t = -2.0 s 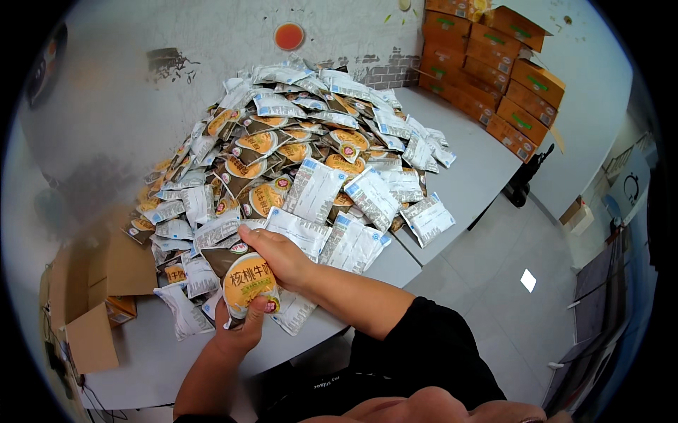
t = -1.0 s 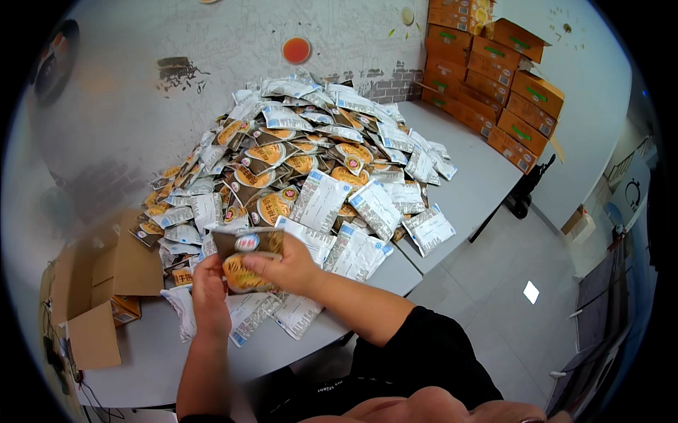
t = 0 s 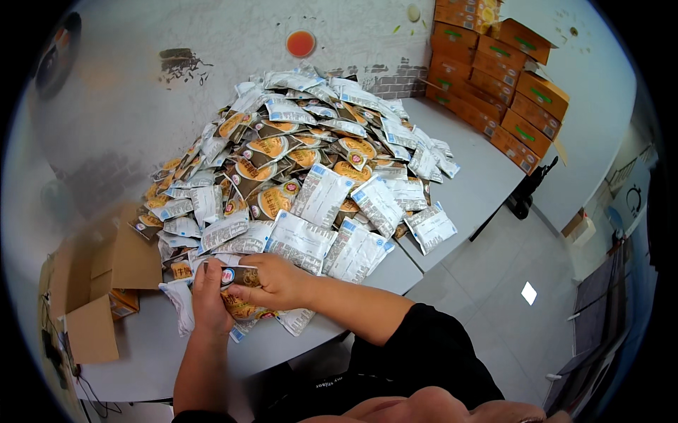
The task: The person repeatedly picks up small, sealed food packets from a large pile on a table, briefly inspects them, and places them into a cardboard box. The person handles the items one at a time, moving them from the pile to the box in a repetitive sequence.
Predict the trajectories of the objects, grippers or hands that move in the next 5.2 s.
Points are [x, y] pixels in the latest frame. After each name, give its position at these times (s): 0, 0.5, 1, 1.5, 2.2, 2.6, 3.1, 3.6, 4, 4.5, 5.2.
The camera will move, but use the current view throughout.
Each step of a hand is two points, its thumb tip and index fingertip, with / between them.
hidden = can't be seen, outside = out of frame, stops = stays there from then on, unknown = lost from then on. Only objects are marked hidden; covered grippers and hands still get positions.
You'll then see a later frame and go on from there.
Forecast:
brown and white walnut milk pouch: [240, 290] [232, 282] [238, 289] [236, 306] [239, 290] [252, 290] [250, 291] [235, 288] [234, 288] [243, 246] [219, 262]
left hand: [201, 259]/[219, 256] [201, 260]/[210, 262] [234, 277]/[222, 260] [210, 255]/[225, 272] [208, 267]/[211, 273] [250, 288]/[234, 291] [226, 276]/[225, 278] [200, 270]/[205, 267] [192, 267]/[200, 271] [191, 261]/[207, 256] [205, 256]/[219, 240]
right hand: [236, 296]/[239, 281] [234, 309]/[236, 298] [240, 320]/[255, 309] [243, 329]/[263, 318] [239, 282]/[246, 269] [249, 250]/[246, 269] [252, 240]/[250, 264] [239, 262]/[241, 271] [238, 311]/[235, 294] [243, 273]/[244, 261] [241, 267]/[245, 247]

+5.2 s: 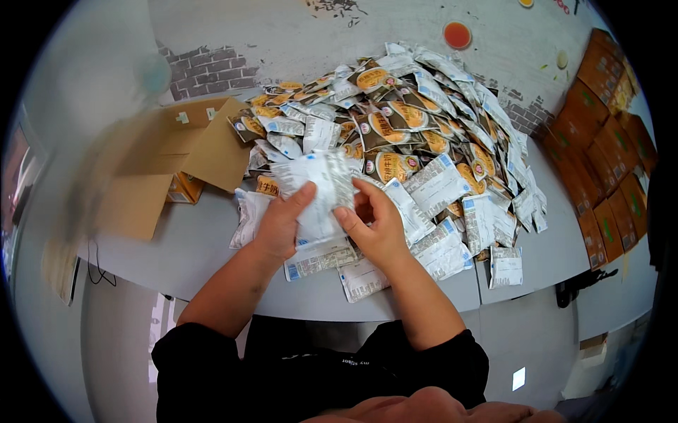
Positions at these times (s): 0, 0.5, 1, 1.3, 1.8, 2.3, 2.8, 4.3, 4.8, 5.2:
brown and white walnut milk pouch: [318, 197] [341, 216] [345, 223] [347, 224] [338, 223] [334, 230] [334, 230] [333, 227] [316, 208] [325, 219]
left hand: [309, 185]/[326, 176] [333, 199]/[334, 190] [347, 216]/[337, 209] [343, 219]/[336, 210] [325, 194]/[331, 198] [314, 183]/[329, 210] [319, 188]/[324, 202] [317, 195]/[321, 199] [282, 176]/[297, 175] [283, 167]/[310, 184]
right hand: [339, 212]/[350, 195] [335, 217]/[343, 200] [363, 197]/[350, 203] [373, 185]/[351, 196] [323, 235]/[328, 227] [318, 246]/[326, 240] [318, 248]/[323, 239] [354, 202]/[342, 216] [328, 224]/[326, 221] [327, 238]/[319, 220]

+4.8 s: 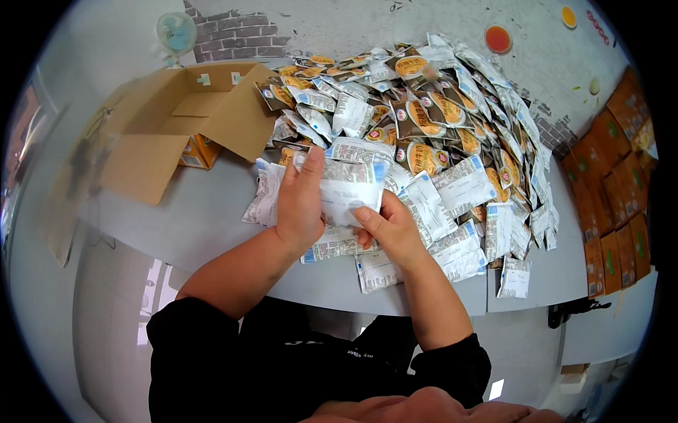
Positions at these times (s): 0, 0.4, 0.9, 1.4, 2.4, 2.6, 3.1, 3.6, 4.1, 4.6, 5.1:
brown and white walnut milk pouch: [345, 190] [356, 204] [359, 205] [361, 175] [377, 208] [380, 209] [382, 204] [377, 207] [374, 208] [372, 207] [360, 209]
open cardboard box: [191, 123] [191, 123] [191, 123] [191, 123] [191, 123] [191, 123] [191, 123] [186, 121] [165, 154] [153, 170] [153, 179]
left hand: [315, 152]/[331, 152] [318, 142]/[345, 165] [311, 157]/[333, 170] [358, 182]/[366, 167] [375, 196]/[377, 186] [381, 203]/[378, 191] [360, 178]/[345, 168] [208, 153]/[201, 142] [157, 203]/[157, 200] [147, 222]/[147, 205] [292, 273]/[305, 233]
right hand: [357, 209]/[352, 205] [354, 225]/[347, 204] [351, 222]/[355, 196] [371, 211]/[376, 165] [387, 191]/[384, 180] [414, 180]/[387, 175] [421, 176]/[402, 167] [403, 185]/[394, 182] [401, 183]/[391, 191] [399, 184]/[387, 187] [398, 180]/[377, 180]

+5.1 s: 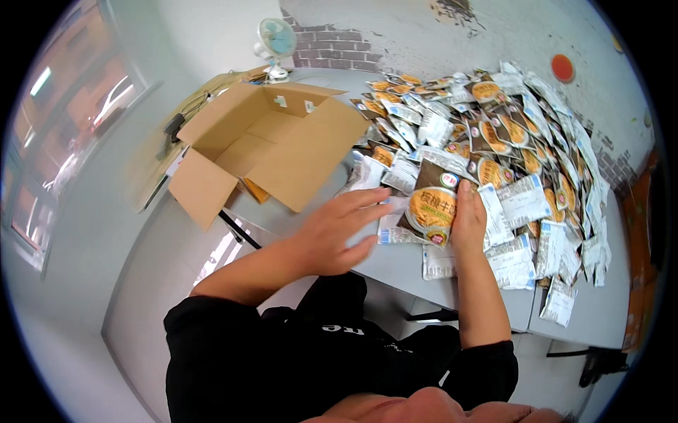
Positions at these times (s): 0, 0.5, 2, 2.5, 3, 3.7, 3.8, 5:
brown and white walnut milk pouch: [433, 205] [444, 193] [348, 165] [250, 125] hidden hidden hidden hidden
brown and white walnut milk pouch: [363, 174] [363, 174] [363, 174] [363, 174] [363, 174] [363, 174] [363, 174] [348, 168]
left hand: [371, 239]/[388, 205] [456, 186]/[463, 182] [340, 139]/[336, 133] [249, 135]/[246, 121] [272, 155]/[267, 155] [287, 156]/[281, 156] [288, 155]/[282, 160] [353, 173]/[345, 159]
right hand: [466, 183]/[450, 183] [484, 186]/[462, 170] [469, 173]/[450, 192] [453, 182]/[447, 199] [448, 186]/[444, 202] stops

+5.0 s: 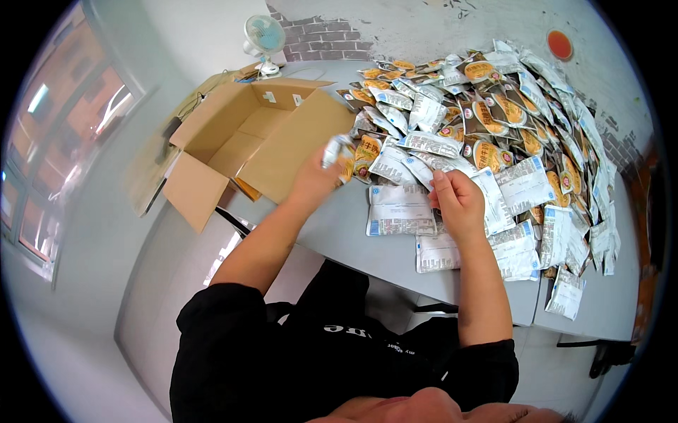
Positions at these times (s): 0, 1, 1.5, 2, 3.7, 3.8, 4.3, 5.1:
brown and white walnut milk pouch: [339, 159] [443, 181] [445, 197] [442, 197] [409, 182] [411, 185] [416, 193] [414, 196]
left hand: [344, 163]/[336, 150] [445, 187]/[438, 175] [447, 210]/[445, 191] [443, 198]/[448, 187] [400, 140]/[412, 152] [401, 138]/[408, 137] [435, 202]/[427, 176] [431, 196]/[417, 183]
right hand: [437, 175]/[435, 187] [449, 175]/[447, 168] [474, 164]/[458, 162] [467, 169]/[455, 164] [398, 209]/[409, 207] [402, 210]/[407, 204] [403, 221]/[416, 218] [396, 226]/[416, 221]

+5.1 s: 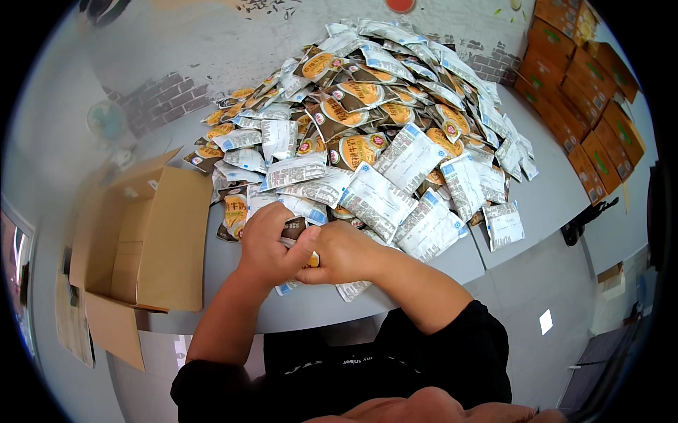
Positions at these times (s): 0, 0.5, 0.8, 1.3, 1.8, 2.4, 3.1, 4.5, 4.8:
brown and white walnut milk pouch: [299, 238] [276, 232] [295, 228] [312, 247] [311, 251] [304, 248] [288, 237] [329, 253] [322, 245]
left hand: [315, 232]/[294, 227] [238, 187]/[248, 195] [262, 210]/[265, 200] [310, 255]/[285, 249] [293, 244]/[281, 240] [279, 234]/[272, 217] [264, 219]/[259, 203] [319, 248]/[308, 244] [299, 230]/[296, 230]
right hand: [299, 276]/[315, 257] [293, 253]/[306, 226] [303, 222]/[310, 215] [315, 200]/[314, 220] [309, 204]/[320, 225] [315, 187]/[322, 217] [303, 209]/[309, 228] [346, 197]/[338, 224] [338, 194]/[328, 219]

